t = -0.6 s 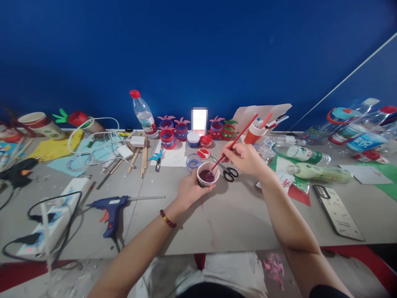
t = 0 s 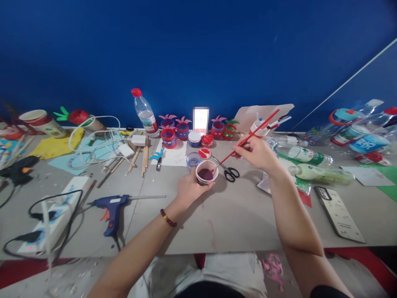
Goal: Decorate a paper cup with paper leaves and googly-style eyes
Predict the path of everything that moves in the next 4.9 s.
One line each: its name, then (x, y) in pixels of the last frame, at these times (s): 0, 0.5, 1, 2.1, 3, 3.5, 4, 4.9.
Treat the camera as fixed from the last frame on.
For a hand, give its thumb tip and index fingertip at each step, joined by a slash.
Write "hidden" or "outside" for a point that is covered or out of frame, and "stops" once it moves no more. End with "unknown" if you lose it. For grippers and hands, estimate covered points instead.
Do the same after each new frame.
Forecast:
red paintbrush: (244, 142) (248, 141) (249, 141) (251, 142) (265, 134) (267, 134) (252, 142) (253, 145)
right hand: (232, 147)/(237, 148) (235, 147)/(239, 149) (236, 146)/(240, 149) (237, 146)/(242, 149) (248, 142)/(252, 144) (250, 138)/(253, 138) (238, 147)/(242, 149) (237, 152)/(243, 155)

